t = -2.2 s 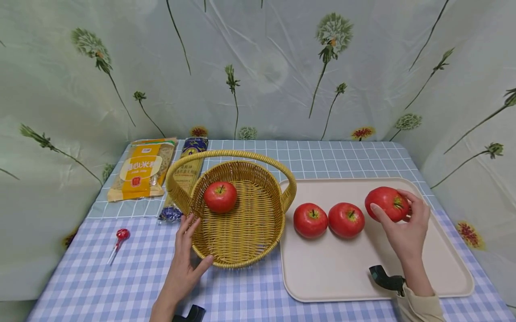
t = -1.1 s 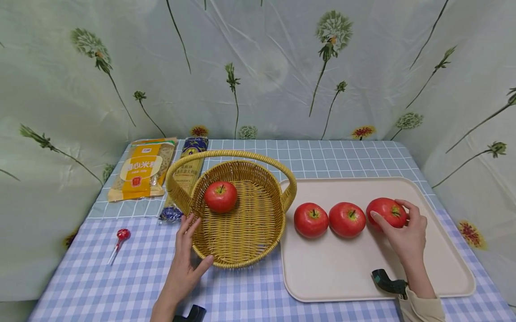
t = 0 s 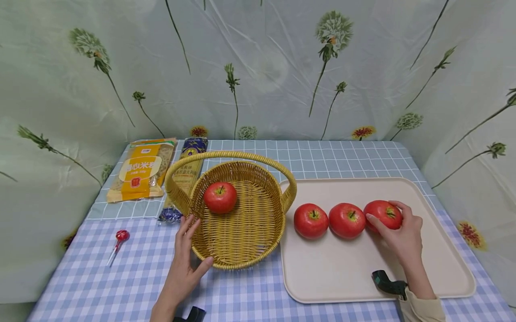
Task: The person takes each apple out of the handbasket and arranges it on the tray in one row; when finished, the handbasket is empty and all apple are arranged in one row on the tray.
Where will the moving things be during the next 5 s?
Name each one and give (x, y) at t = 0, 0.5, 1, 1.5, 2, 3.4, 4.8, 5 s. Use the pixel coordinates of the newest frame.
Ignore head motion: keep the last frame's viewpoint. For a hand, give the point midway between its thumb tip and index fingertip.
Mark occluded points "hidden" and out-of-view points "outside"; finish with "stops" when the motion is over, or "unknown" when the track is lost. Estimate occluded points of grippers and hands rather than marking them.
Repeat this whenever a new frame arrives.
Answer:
right hand: (383, 212) (383, 213) (385, 212) (379, 210) (332, 213) (217, 199) (209, 198) (209, 198)

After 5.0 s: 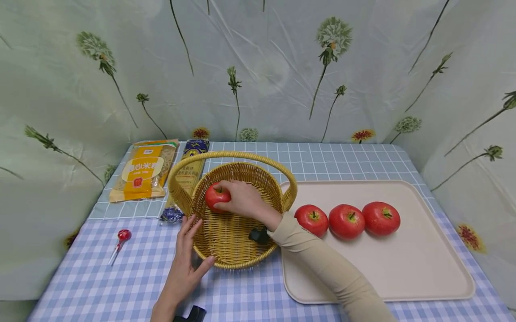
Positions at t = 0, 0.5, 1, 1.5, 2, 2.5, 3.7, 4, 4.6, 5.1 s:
red apple: (220, 199) (219, 197) (219, 198) (220, 200) (222, 202) (225, 204) (235, 205) (237, 210) (261, 224) (294, 221)
right hand: (210, 198) (208, 198) (209, 200) (210, 200) (212, 203) (213, 205) (222, 205) (226, 213) (253, 228) (292, 223)

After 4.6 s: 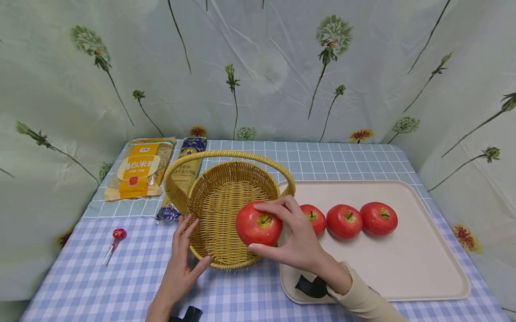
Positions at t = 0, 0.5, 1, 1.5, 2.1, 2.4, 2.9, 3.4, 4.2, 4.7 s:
red apple: (259, 224) (293, 221) (342, 206) (389, 195) (415, 199) (415, 203) (413, 209) stops
right hand: (250, 228) (290, 224) (346, 207) (394, 192) (422, 197) (423, 200) (421, 204) stops

